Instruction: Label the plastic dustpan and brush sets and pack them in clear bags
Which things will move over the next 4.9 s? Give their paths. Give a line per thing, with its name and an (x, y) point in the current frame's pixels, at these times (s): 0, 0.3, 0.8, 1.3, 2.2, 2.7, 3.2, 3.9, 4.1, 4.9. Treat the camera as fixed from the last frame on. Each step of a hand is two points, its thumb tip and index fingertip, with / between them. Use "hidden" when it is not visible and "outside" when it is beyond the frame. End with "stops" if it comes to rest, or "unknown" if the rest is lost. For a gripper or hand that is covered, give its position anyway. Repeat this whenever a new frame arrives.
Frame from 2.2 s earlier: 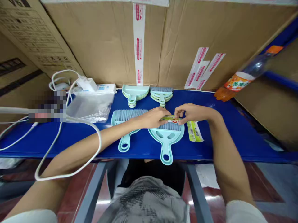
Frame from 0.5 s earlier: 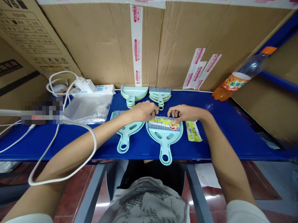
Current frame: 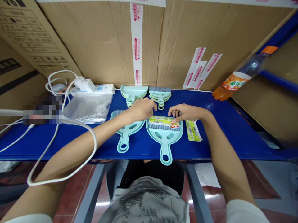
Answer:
yellow-green paper label: (193, 129) (193, 129) (193, 129) (193, 129) (193, 129) (193, 128) (193, 127) (158, 98) (157, 101) (129, 92)
left hand: (149, 112)/(156, 112) (149, 114)/(155, 114) (149, 113)/(155, 113) (150, 116)/(158, 116) (152, 116)/(160, 113) (155, 118)/(162, 123) (152, 107)/(157, 109) (131, 114)/(130, 113) (131, 121)/(131, 114) (130, 115)/(133, 114)
right hand: (171, 124)/(170, 118) (171, 123)/(169, 118) (170, 124)/(169, 117) (170, 124)/(169, 117) (171, 125)/(169, 118) (184, 119)/(186, 113) (185, 115)/(186, 114) (168, 99)/(170, 97) (165, 102)/(167, 100) (139, 97)/(138, 93)

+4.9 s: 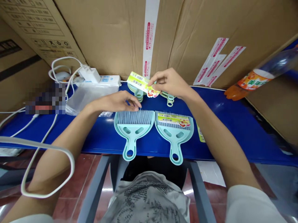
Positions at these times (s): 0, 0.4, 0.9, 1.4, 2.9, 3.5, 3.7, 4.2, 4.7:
yellow-green paper label: (143, 85) (141, 99) (147, 91) (150, 91) (139, 114) (138, 116) stops
left hand: (139, 111)/(141, 110) (136, 113)/(140, 113) (139, 113)/(141, 109) (139, 106)/(140, 108) (135, 109)/(142, 111) (137, 106)/(141, 107) (138, 105)/(140, 106) (134, 111)/(135, 107) (132, 113)/(134, 108)
right hand: (150, 91)/(149, 87) (149, 100)/(146, 99) (157, 91)/(154, 90) (161, 90)/(156, 90) (148, 112)/(140, 110) (146, 115)/(139, 108) stops

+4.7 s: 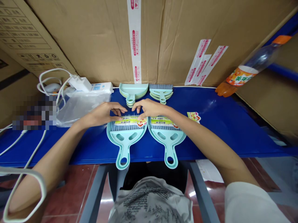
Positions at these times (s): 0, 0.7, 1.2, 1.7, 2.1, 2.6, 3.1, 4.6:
left hand: (125, 119)/(127, 113) (123, 117)/(126, 113) (123, 119)/(126, 114) (124, 119)/(127, 115) (127, 120)/(129, 115) (129, 123)/(130, 114) (125, 105)/(128, 106) (121, 96)/(114, 101)
right hand: (138, 120)/(132, 112) (137, 120)/(133, 113) (136, 121)/(133, 114) (135, 123)/(133, 114) (134, 123)/(132, 114) (131, 125)/(132, 116) (163, 91)/(163, 93) (177, 93)/(177, 94)

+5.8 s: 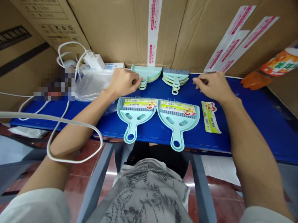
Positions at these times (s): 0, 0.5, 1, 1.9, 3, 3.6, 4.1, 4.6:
mint dustpan and brush set: (178, 119) (178, 119) (178, 119) (178, 119) (180, 118) (183, 110) (180, 71) (180, 64)
yellow-green paper label: (178, 108) (178, 108) (178, 108) (178, 108) (180, 106) (183, 98) (186, 62) (189, 56)
left hand: (139, 79)/(133, 86) (139, 79)/(132, 87) (140, 79)/(132, 87) (140, 81)/(133, 88) (141, 82)/(133, 89) (137, 74)/(128, 83) (155, 89)/(153, 80) (156, 95)/(151, 91)
right hand: (192, 80)/(194, 87) (182, 100)/(188, 101) (191, 103)/(195, 104) (192, 107)/(192, 103) (196, 105)/(197, 105) (200, 91)/(197, 91) (209, 69)/(206, 67) (210, 66)/(205, 65)

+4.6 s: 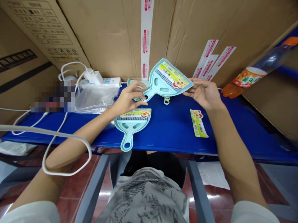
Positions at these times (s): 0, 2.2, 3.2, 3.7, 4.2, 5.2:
mint dustpan and brush set: (167, 81) (183, 76) (175, 94) (174, 99) (164, 97) (156, 91)
yellow-green paper label: (173, 75) (194, 76) (182, 90) (179, 94) (171, 95) (168, 90)
clear plastic bag: hidden hidden (148, 122) (151, 122) (156, 103) (152, 92)
right hand: (191, 81)/(188, 80) (198, 76)/(196, 76) (184, 87)/(184, 87) (181, 90)/(182, 90) (173, 90)/(172, 93) (173, 87)/(175, 92)

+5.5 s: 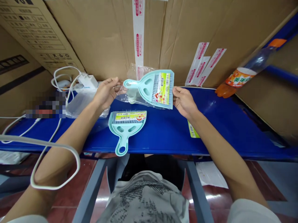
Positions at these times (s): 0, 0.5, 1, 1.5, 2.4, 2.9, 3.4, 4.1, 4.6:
mint dustpan and brush set: (153, 89) (151, 90) (148, 92) (148, 90) (149, 92) (152, 100) (147, 93) stops
yellow-green paper label: (163, 88) (161, 90) (159, 91) (158, 89) (160, 94) (161, 103) (158, 94) (157, 94) (158, 92)
clear plastic bag: (146, 88) (144, 89) (142, 92) (142, 90) (143, 93) (146, 100) (149, 94) (151, 94) (154, 93)
left hand: (121, 78)/(123, 83) (123, 84)/(124, 84) (117, 81)/(118, 82) (121, 83)/(122, 85) (121, 82)/(122, 84) (124, 84)/(124, 87) (120, 81)/(121, 82) stops
right hand: (169, 87)/(168, 92) (166, 89)/(166, 93) (165, 89)/(164, 92) (166, 87)/(164, 92) (171, 89)/(169, 84) (170, 85)/(171, 90) (170, 85)/(166, 91) (164, 88)/(159, 91) (162, 94)/(166, 92)

